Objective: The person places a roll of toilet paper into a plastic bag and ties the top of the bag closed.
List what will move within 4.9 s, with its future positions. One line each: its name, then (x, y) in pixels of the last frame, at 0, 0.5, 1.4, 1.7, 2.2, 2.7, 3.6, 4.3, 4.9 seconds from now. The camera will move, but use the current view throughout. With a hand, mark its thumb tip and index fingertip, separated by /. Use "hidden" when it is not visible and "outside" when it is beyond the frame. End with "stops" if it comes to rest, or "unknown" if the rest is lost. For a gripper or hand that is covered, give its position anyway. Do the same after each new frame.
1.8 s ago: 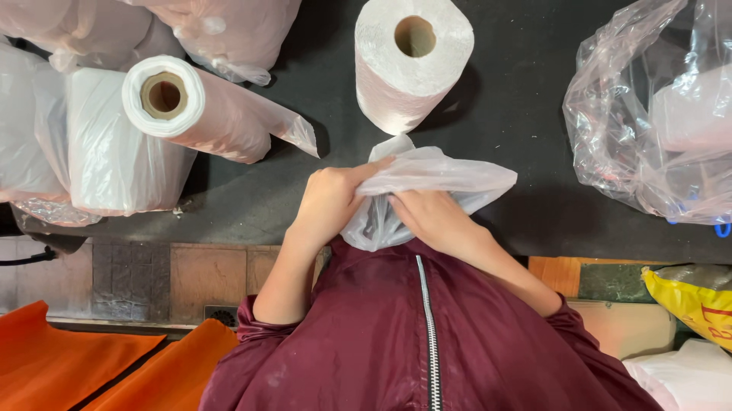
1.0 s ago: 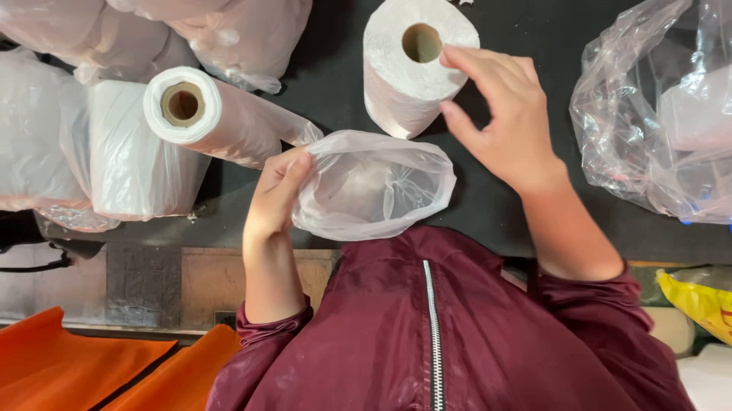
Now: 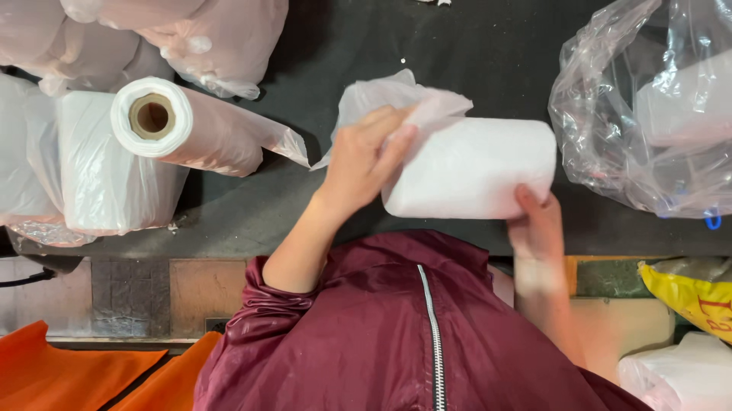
small translucent plastic bag: (389, 105) (378, 85) (322, 108) (392, 107) (411, 117) (420, 133) (391, 118) (395, 109) (411, 98)
white toilet paper roll: (471, 168) (417, 157) (404, 137) (385, 119) (409, 110) (414, 107) (399, 101) (400, 127) (409, 127)
left hand: (411, 130)/(420, 113) (372, 144)/(385, 137) (401, 92)/(422, 31) (502, 169)/(526, 158) (390, 186)/(391, 177) (423, 246)/(423, 246) (346, 188)/(320, 181) (246, 57)/(227, 49) (413, 122)/(387, 134)
right hand: (522, 183)/(524, 173) (464, 172)/(440, 172) (423, 184)/(421, 166) (423, 187)/(422, 172) (459, 158)/(439, 154) (431, 168)/(423, 160) (444, 177)/(471, 149) (540, 43)/(585, 48) (443, 132)/(456, 93)

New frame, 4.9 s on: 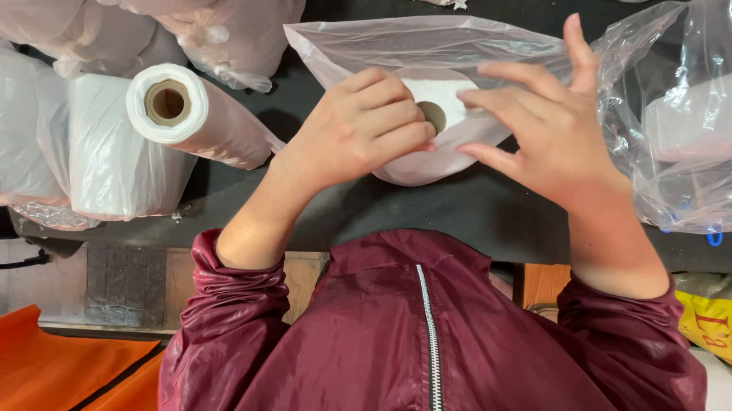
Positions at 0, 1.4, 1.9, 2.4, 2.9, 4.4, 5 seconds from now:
small translucent plastic bag: (435, 97) (427, 136) (444, 130) (415, 140) (404, 137) (400, 144) (412, 150)
white toilet paper roll: (429, 126) (425, 136) (441, 133) (415, 143) (404, 137) (400, 139) (412, 147)
left hand: (435, 121)/(408, 131) (373, 148)/(337, 131) (383, 105)/(412, 110) (410, 158)/(434, 137) (413, 110)/(413, 115) (406, 110)/(402, 117) (389, 140)/(380, 141)
right hand: (461, 133)/(477, 95) (486, 120)/(517, 131) (539, 96)/(557, 125) (410, 153)/(443, 167) (441, 104)/(451, 111) (421, 136)/(422, 136) (447, 156)/(457, 166)

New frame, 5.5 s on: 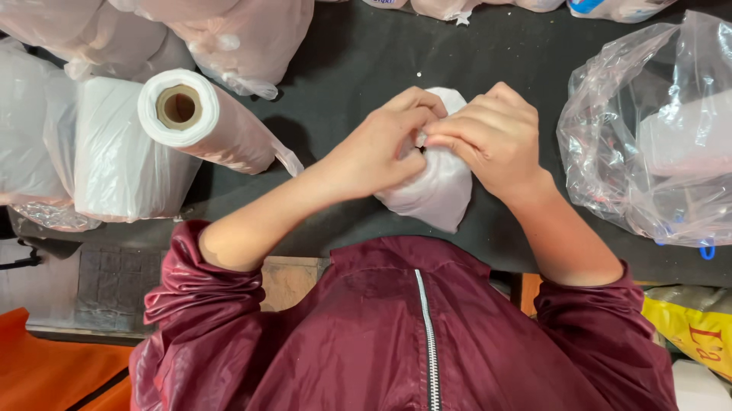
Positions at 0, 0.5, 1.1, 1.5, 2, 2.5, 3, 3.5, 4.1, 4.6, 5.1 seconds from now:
small translucent plastic bag: (429, 171) (422, 166) (414, 174) (413, 176) (415, 172) (423, 169) (430, 181) (470, 184) (482, 180) (493, 170) (613, 118)
white toilet paper roll: (426, 158) (421, 151) (418, 157) (417, 162) (418, 159) (425, 160) (433, 178) (470, 184) (482, 180) (493, 170) (613, 118)
left hand: (419, 154)/(430, 143) (421, 143)/(421, 145) (427, 134)/(428, 136) (421, 153)/(421, 153) (422, 124)/(409, 156) (432, 176)/(430, 125) (389, 186)/(376, 128) (391, 171)/(401, 154) (394, 162)/(410, 150) (440, 157)/(441, 125) (411, 180)/(415, 161)
right hand: (427, 133)/(425, 131) (428, 128)/(431, 137) (438, 119)/(433, 130) (419, 171)/(431, 131) (418, 143)/(434, 155) (438, 163)/(450, 176) (428, 225)/(441, 121) (486, 225)/(570, 154) (503, 221)/(575, 174) (502, 208)/(542, 183) (613, 162)/(601, 160)

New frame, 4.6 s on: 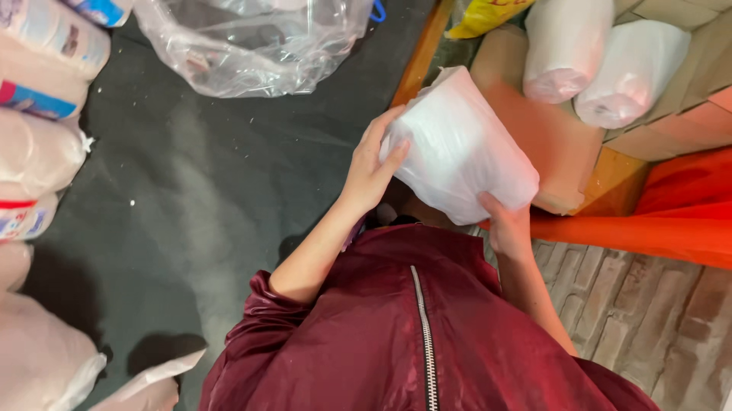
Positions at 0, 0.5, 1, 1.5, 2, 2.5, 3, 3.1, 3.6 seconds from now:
small translucent plastic bag: (460, 148) (580, 85) (610, 60) (683, 106) (683, 106) hidden hidden hidden hidden
white toilet paper roll: (460, 148) (580, 85) (610, 60) (683, 106) (683, 106) hidden hidden hidden hidden
large clear plastic bag: (254, 37) (254, 37) (254, 37) (254, 37) (254, 37) (254, 37) (619, 92) (601, 100) (536, 129)
white toilet paper roll: (628, 81) (628, 81) (628, 81) (628, 81) (628, 81) (628, 81) (686, 55) (656, 61) (535, 119)
left hand: (406, 141)/(405, 109) (385, 169)/(387, 150) (384, 173)/(391, 161) (364, 163)/(372, 162) (365, 173)/(375, 170) (356, 175)/(364, 172) (381, 172)/(410, 167) (414, 178)/(456, 169) (487, 198)/(490, 146)
right hand: (479, 187)/(517, 158) (586, 130)/(576, 129) (613, 87)/(644, 111) (589, 145)/(614, 133) (498, 139)/(501, 127) unknown

